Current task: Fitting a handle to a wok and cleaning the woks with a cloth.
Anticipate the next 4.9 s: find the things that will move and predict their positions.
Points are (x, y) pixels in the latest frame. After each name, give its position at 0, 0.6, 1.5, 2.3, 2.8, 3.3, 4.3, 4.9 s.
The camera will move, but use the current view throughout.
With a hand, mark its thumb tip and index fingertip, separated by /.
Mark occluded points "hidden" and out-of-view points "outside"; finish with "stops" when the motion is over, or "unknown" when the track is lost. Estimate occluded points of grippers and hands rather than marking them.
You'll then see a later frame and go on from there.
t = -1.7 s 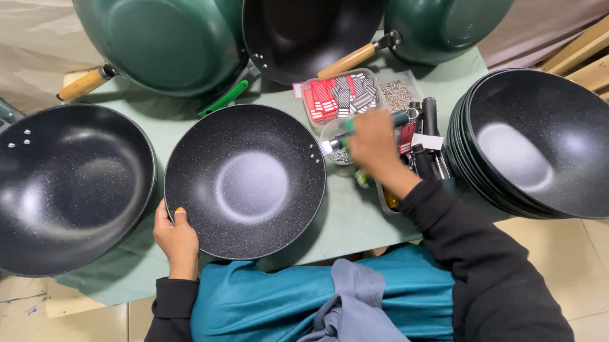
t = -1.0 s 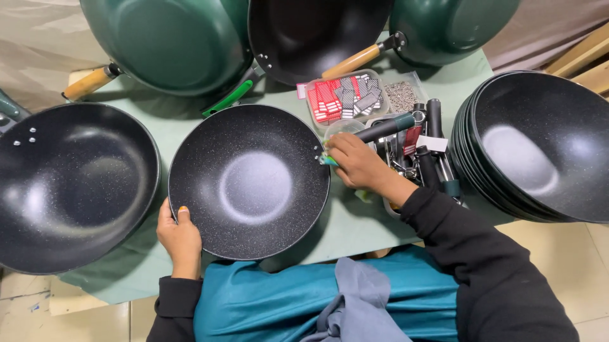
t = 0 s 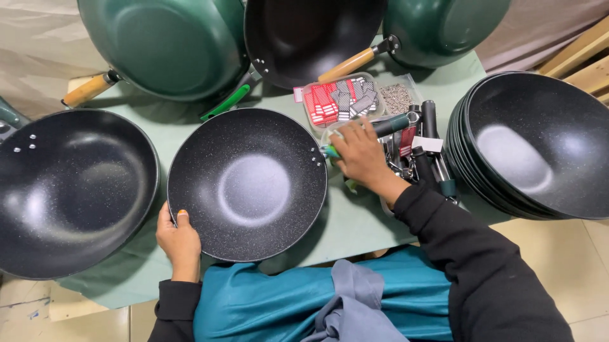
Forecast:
green patterned cloth: (335, 154) (387, 128) (351, 146) (345, 146) (402, 125) (335, 150) (328, 154) (358, 148)
right hand: (332, 151)/(330, 135) (395, 110)/(402, 114) (351, 135)/(355, 125) (343, 142)/(342, 129) (412, 104)/(415, 111) (327, 149)/(332, 139) (319, 160)/(320, 142) (358, 133)/(358, 128)

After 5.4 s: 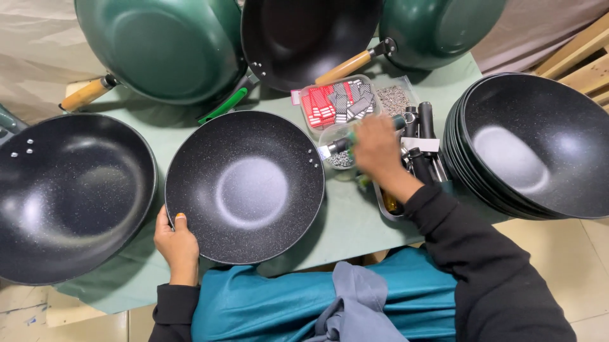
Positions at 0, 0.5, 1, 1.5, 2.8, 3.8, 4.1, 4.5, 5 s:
green patterned cloth: (354, 144) (372, 139) (368, 139) (320, 155) (304, 154) (377, 117) (386, 110) (363, 124) (342, 135)
right hand: (357, 135)/(354, 126) (375, 121)/(381, 115) (371, 124)/(379, 122) (321, 159)/(319, 144) (306, 168)/(300, 156) (384, 120)/(389, 118) (396, 119)/(394, 114) (368, 131)/(367, 122) (347, 140)/(340, 128)

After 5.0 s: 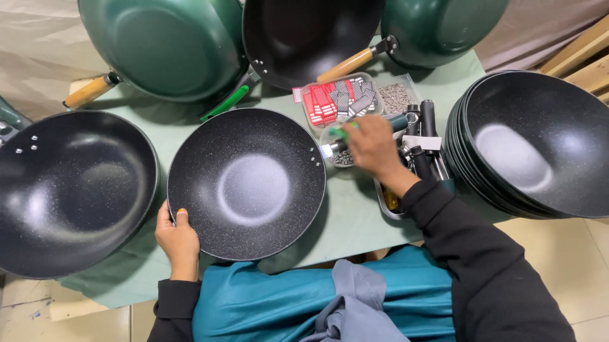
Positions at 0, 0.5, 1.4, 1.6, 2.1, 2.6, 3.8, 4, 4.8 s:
green wok with speckled black interior and dark handle: (246, 183) (247, 183) (249, 202) (239, 212) (260, 169) (262, 176) (265, 176) stops
green patterned cloth: (344, 131) (319, 147) (338, 150) (351, 155) (366, 162) (345, 157) (242, 180) (246, 225) (203, 171)
left hand: (184, 212)/(173, 197) (181, 215)/(165, 198) (136, 232)/(152, 202) (126, 226)/(124, 202) (164, 194)/(184, 196) (181, 194)/(195, 197) (184, 193)/(198, 194) (186, 192)/(199, 193) (187, 192)/(200, 204)
right hand: (348, 137)/(342, 124) (332, 158)/(310, 144) (342, 153)/(336, 142) (358, 164)/(356, 152) (354, 167)/(347, 155) (332, 154)/(333, 145) (225, 222)/(210, 195) (241, 268)/(218, 249) (182, 190)/(185, 175)

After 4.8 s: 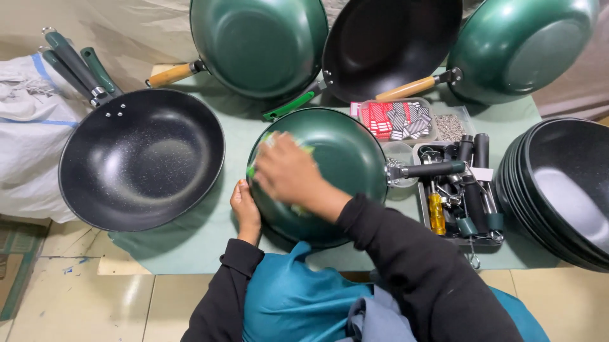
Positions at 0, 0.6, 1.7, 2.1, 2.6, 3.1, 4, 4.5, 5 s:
green patterned cloth: (274, 160) (306, 136) (310, 129) (268, 178) (336, 226) (379, 169) (346, 160) (296, 198) (346, 156)
left hand: (241, 180)/(250, 193) (241, 180)/(254, 191) (233, 180)/(254, 182) (222, 187)/(252, 181) (245, 179)/(252, 191) stops
right hand: (253, 173)/(257, 161) (292, 117)/(297, 116) (301, 114)/(309, 110) (243, 196)/(242, 183) (352, 240)/(320, 238) (383, 157)/(380, 134) (341, 171)/(339, 144) (294, 230)/(276, 207) (348, 154)/(346, 128)

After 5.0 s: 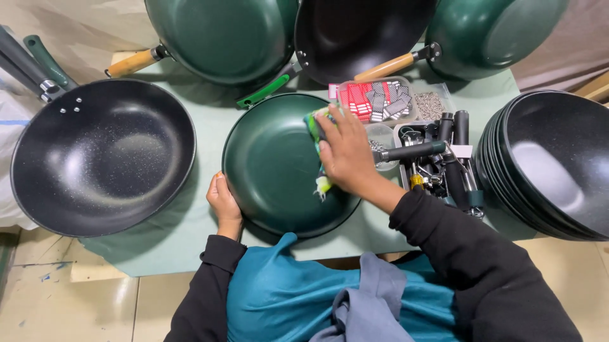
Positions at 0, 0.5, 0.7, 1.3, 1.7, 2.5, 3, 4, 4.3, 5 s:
green patterned cloth: (321, 144) (294, 178) (317, 144) (240, 170) (266, 134) (339, 154) (243, 138) (348, 170) (362, 168) (366, 163)
left hand: (221, 178)/(231, 183) (221, 178)/(231, 181) (222, 177)/(233, 182) (220, 176)/(231, 181) (222, 177)/(233, 181) (221, 175)/(232, 173) (192, 185)/(228, 170) (218, 175)/(226, 169) stops
right hand: (322, 143)/(318, 115) (296, 214)/(282, 187) (316, 148)/(313, 120) (223, 190)/(223, 178) (251, 123)/(259, 113) (342, 140)/(339, 116) (226, 137)/(235, 125) (349, 201)/(341, 172) (365, 171)/(363, 147) (366, 169)/(367, 148)

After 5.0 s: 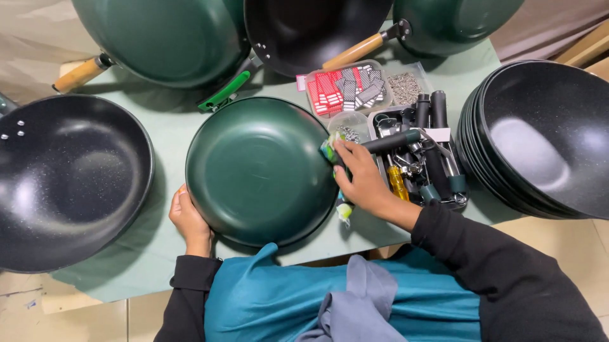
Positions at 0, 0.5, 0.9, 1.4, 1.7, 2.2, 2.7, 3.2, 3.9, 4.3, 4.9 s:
green patterned cloth: (335, 160) (346, 153) (347, 153) (346, 154) (371, 144) (356, 153) (356, 149) (356, 144) (353, 143) (348, 141) (310, 131)
left hand: (184, 190)/(191, 183) (184, 191)/(191, 184) (183, 191)/(191, 184) (179, 197)/(185, 189) (177, 197)/(184, 189) (177, 195)/(185, 187) (185, 193)/(190, 187) (203, 177)/(198, 164) (343, 199)/(328, 146) (320, 114)/(314, 116) (306, 102)/(300, 121)
right hand: (336, 166)/(335, 143) (360, 154)/(348, 140) (360, 157)/(349, 142) (354, 161)/(343, 143) (381, 151)/(370, 130) (373, 155)/(356, 140) (372, 144)/(360, 141) (371, 135)/(361, 134) (373, 134)/(358, 130) (371, 128)/(354, 124) (304, 147)/(312, 112)

